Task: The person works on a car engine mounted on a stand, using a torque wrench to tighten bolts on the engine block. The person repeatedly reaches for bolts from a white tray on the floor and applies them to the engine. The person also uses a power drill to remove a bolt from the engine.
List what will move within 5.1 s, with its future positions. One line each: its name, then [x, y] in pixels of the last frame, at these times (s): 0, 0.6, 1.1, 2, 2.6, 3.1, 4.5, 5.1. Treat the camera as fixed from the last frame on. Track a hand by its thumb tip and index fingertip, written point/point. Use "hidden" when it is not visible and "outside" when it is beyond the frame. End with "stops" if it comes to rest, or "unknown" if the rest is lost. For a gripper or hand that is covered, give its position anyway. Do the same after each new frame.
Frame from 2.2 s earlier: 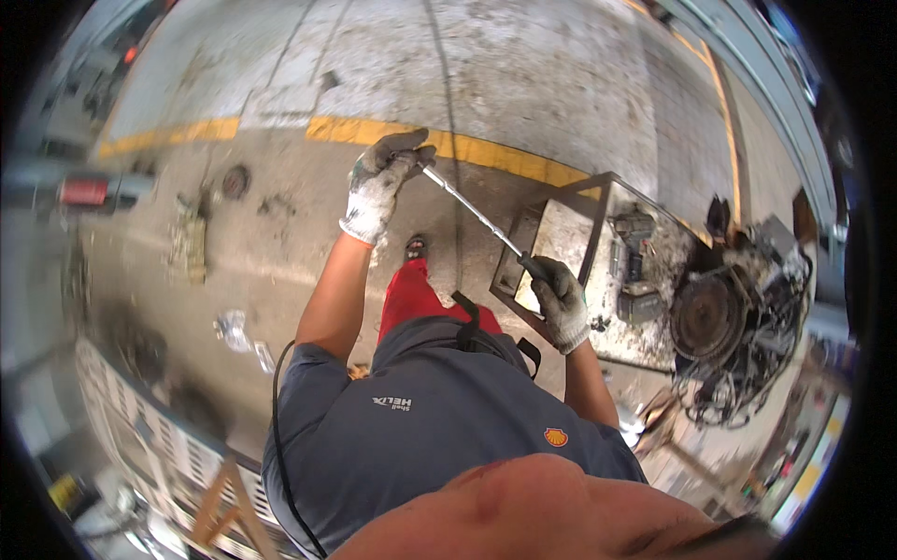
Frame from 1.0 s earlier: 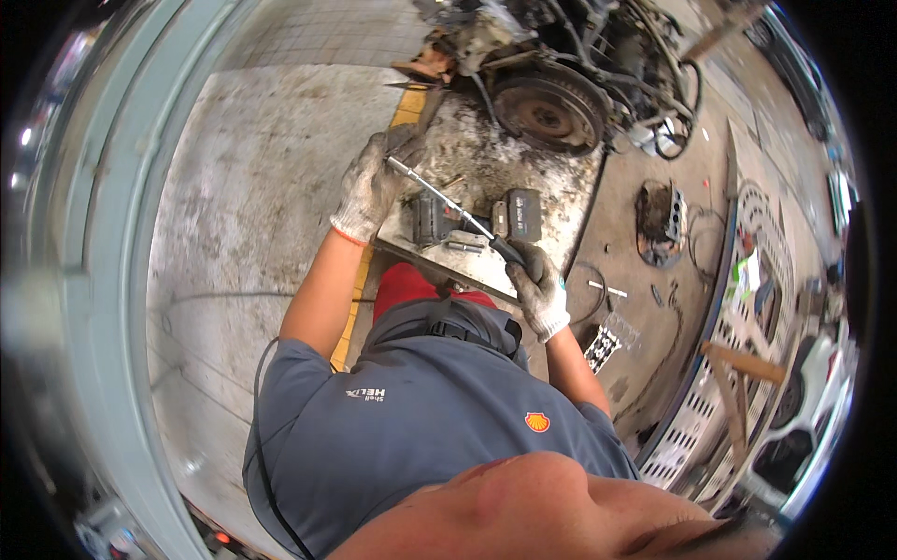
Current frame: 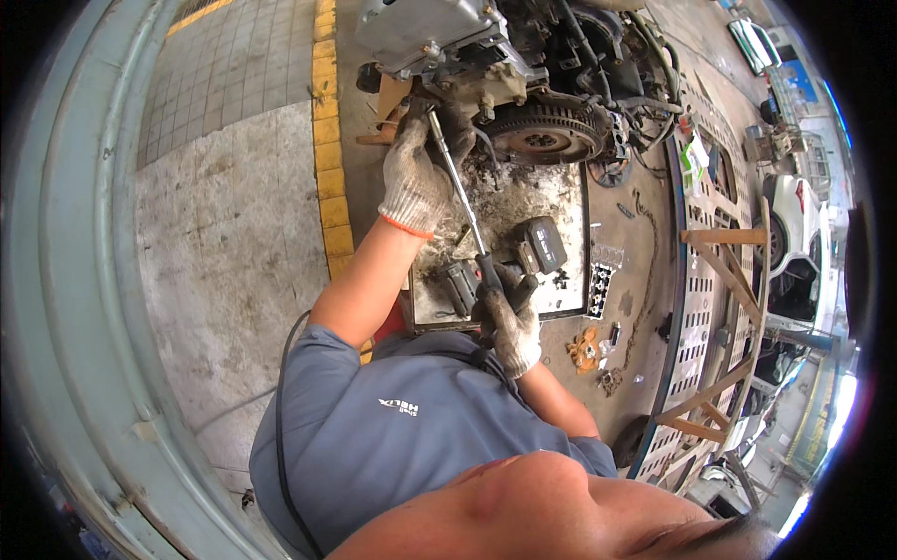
long socket driver with black handle: [468, 214] [474, 180] [470, 176] [475, 175] [492, 187] [490, 179] [497, 192] [480, 194]
left hand: [415, 117]/[432, 105] [441, 79]/[460, 72] [446, 89]/[457, 78] [445, 92]/[461, 79] [466, 115]/[467, 88] [469, 107]/[479, 84] [478, 112]/[503, 116] [478, 110]/[492, 118]
right hand: [490, 291]/[491, 265] [472, 272]/[486, 237] [454, 281]/[478, 242] [462, 287]/[488, 246] [470, 311]/[506, 278] [491, 294]/[510, 279] [514, 307]/[505, 290] [465, 312]/[466, 312]

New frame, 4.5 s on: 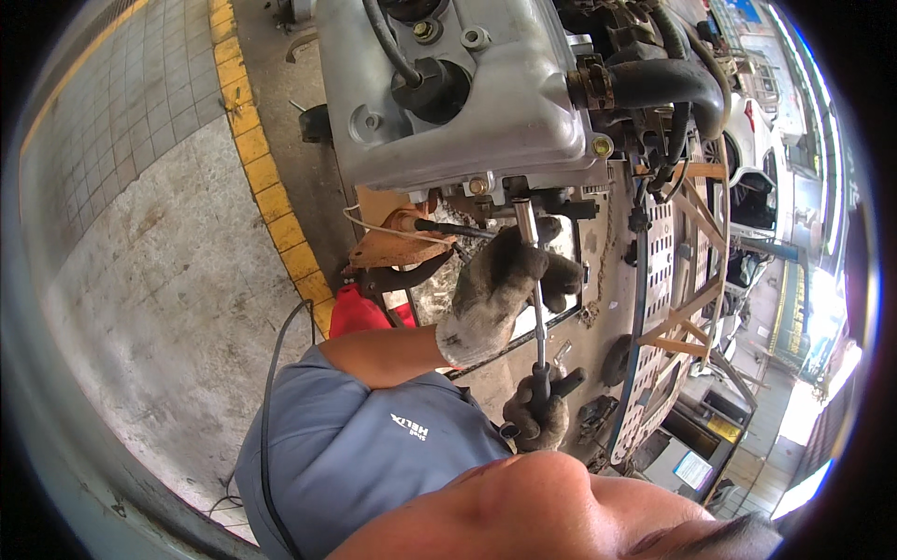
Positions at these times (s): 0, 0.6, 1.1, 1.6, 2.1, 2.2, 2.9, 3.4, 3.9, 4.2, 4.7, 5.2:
long socket driver with black handle: [540, 311] [524, 319] [523, 324] [521, 322] [521, 318] [522, 319] [517, 305] [523, 300] [534, 313] stops
left hand: [533, 249]/[548, 228] [540, 259]/[545, 248] [547, 256]/[552, 264] [533, 246]/[545, 237] [507, 244]/[520, 205] [508, 245]/[523, 209] [478, 257]/[494, 220] [487, 239]/[509, 202] [512, 240]/[526, 215] [526, 230]/[541, 218] [536, 230]/[542, 223] [548, 236]/[548, 222]
right hand: [561, 406]/[540, 371] [520, 418]/[513, 406] [505, 431]/[503, 404] [514, 421]/[508, 396] [524, 421]/[511, 387] [522, 419]/[512, 386] [524, 398]/[517, 362] [523, 395]/[524, 361] [541, 424]/[533, 379] [513, 418]/[539, 388] [529, 421]/[539, 391] [546, 416]/[537, 388]

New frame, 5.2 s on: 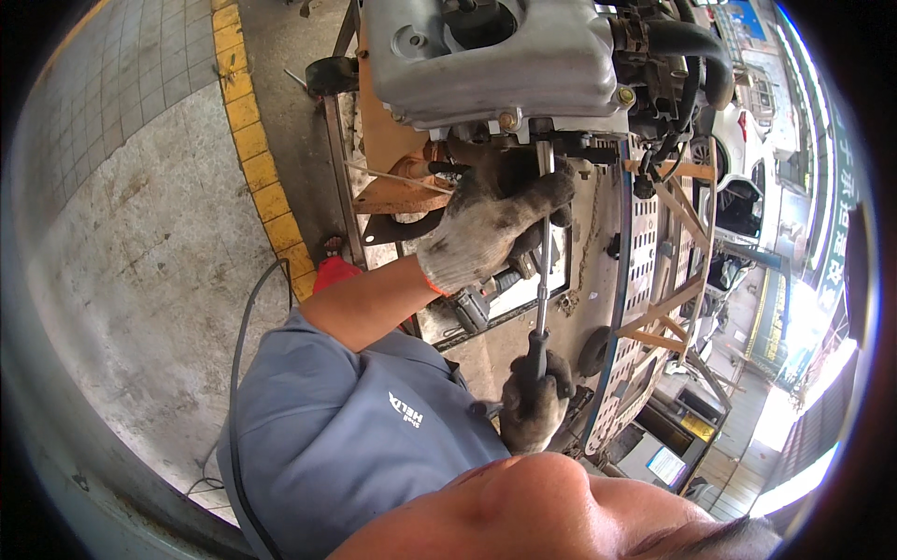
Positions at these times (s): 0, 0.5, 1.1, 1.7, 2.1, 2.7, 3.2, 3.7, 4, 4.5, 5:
long socket driver with black handle: [545, 269] [540, 269] [536, 267] [536, 274] [517, 296] [490, 317] [509, 359] [568, 336] [606, 314] [669, 145] [673, 116]
small ratchet wrench: [486, 409] [486, 421] [485, 408] [484, 396] [489, 392] hidden hidden hidden [608, 357] [653, 280] [699, 202]
left hand: [564, 185]/[561, 176] [550, 176]/[558, 164] [552, 174]/[554, 142] [560, 186]/[557, 158] [523, 217]/[532, 194] [481, 320]/[483, 304] [519, 363]/[516, 360] [574, 332]/[568, 332] [613, 298]/[610, 301] [679, 132]/[679, 138] [680, 107]/[674, 111]
right hand: [548, 382]/[536, 355] [535, 381]/[525, 353] [514, 371]/[535, 343] [543, 371]/[522, 335] [519, 380]/[510, 347] [494, 385]/[493, 363] [501, 405]/[504, 387] [561, 371]/[562, 360] [612, 357]/[611, 352] [658, 291]/[653, 286] [700, 204]/[695, 198]

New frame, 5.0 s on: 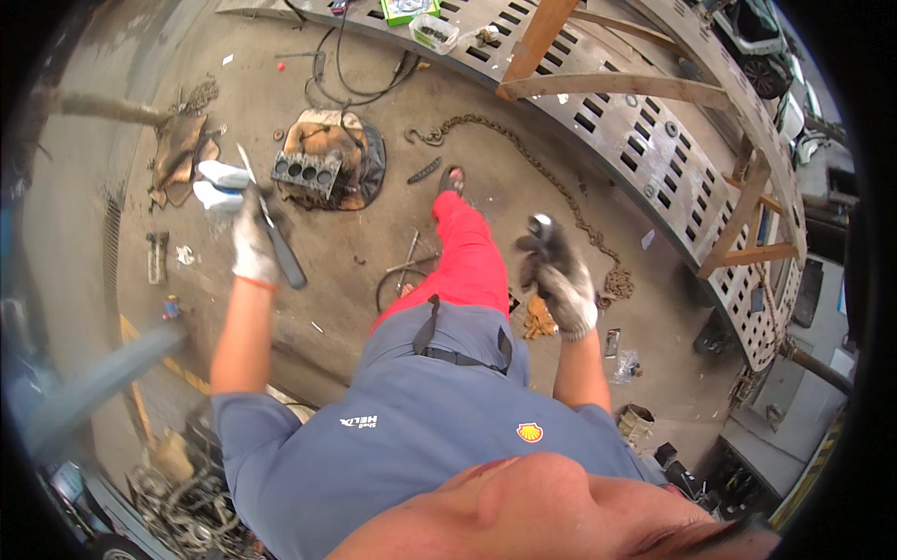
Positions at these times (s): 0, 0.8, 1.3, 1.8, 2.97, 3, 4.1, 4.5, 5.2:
long socket driver with black handle: [269, 221] [421, 84] [418, 100] [422, 98] [424, 95] stops
small ratchet wrench: [541, 235] [432, 46] [419, 62] [448, 97] [444, 95] stops
dark sealant tube with nozzle: hidden hidden [434, 39] [434, 39] [448, 31] [448, 30] [446, 30] [455, 29] [451, 35]
left hand: [251, 185]/[270, 189] [406, 69]/[414, 72] [414, 93]/[420, 95] [419, 93]/[425, 98] [421, 88]/[427, 96] stops
right hand: [531, 268]/[532, 224] [430, 48]/[426, 43] [420, 64]/[416, 61] [434, 46]/[436, 41] [450, 34]/[458, 36] [451, 33]/[458, 35] [449, 34]/[454, 35] [458, 33]/[463, 31] [454, 38]/[456, 39]

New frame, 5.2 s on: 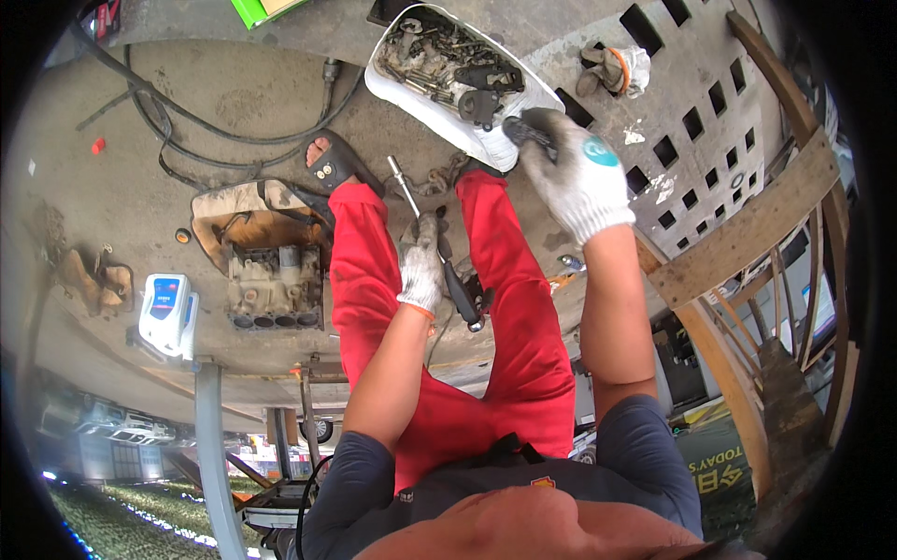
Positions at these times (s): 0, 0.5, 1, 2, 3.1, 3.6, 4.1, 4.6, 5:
long socket driver with black handle: [435, 244] [434, 244] [434, 244] [431, 245] [432, 244] [430, 241] [415, 238] [410, 247] [394, 278]
white plastic tray of bolts: [460, 81] [460, 81] [460, 81] [460, 81] [460, 81] [459, 79] [488, 65] [499, 56] [453, 87]
dark sealant tube with nozzle: [527, 133] [534, 115] [526, 93] [522, 146] [520, 138] [447, 42] hidden hidden hidden
left hand: [424, 215]/[440, 224] [428, 213]/[438, 221] [427, 214]/[439, 220] [428, 216]/[437, 217] [426, 215]/[440, 222] [425, 213]/[437, 221] [401, 208]/[421, 215] [394, 219]/[415, 223] [384, 263]/[412, 259]
right hand: [531, 136]/[531, 112] [536, 126]/[538, 98] [544, 115]/[549, 84] [527, 152]/[533, 133] [526, 142]/[531, 120] [508, 136]/[513, 124] [507, 106]/[512, 103] [522, 90]/[527, 89] [460, 236]/[465, 206]

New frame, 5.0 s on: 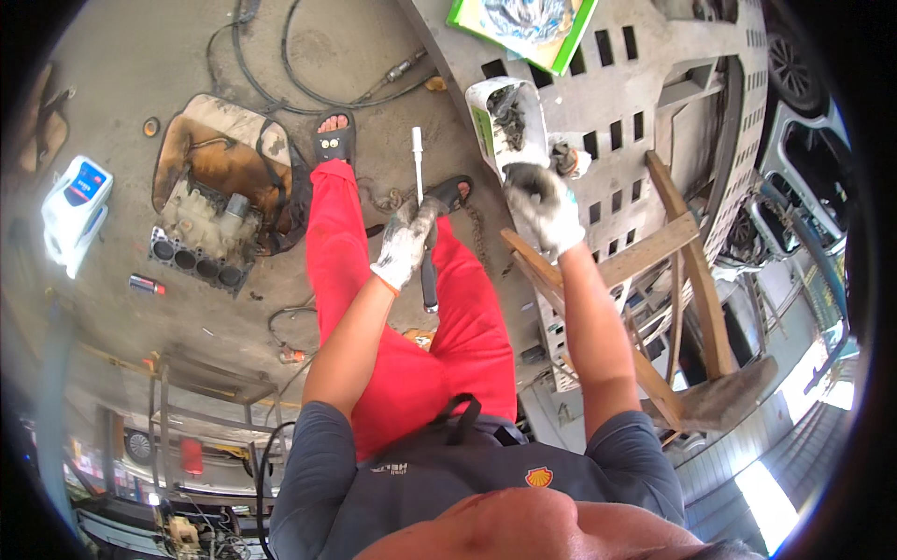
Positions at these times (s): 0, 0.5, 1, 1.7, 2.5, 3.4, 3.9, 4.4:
long socket driver with black handle: [423, 221] [313, 420] [299, 553] [383, 492] [383, 509] [306, 511] [266, 522] [246, 535]
left hand: [432, 204]/[439, 214] [309, 428]/[339, 402] outside/[239, 549] [383, 484]/[375, 474] [411, 505]/[406, 504] [301, 503]/[300, 506] [242, 522]/[243, 520] [228, 541]/[225, 538]
right hand: [508, 195]/[514, 182] [397, 446]/[359, 393] [392, 543]/[329, 538] [390, 511]/[374, 501] [373, 523]/[375, 513] [316, 525]/[307, 518] [284, 525]/[275, 529] [265, 530]/[256, 529]

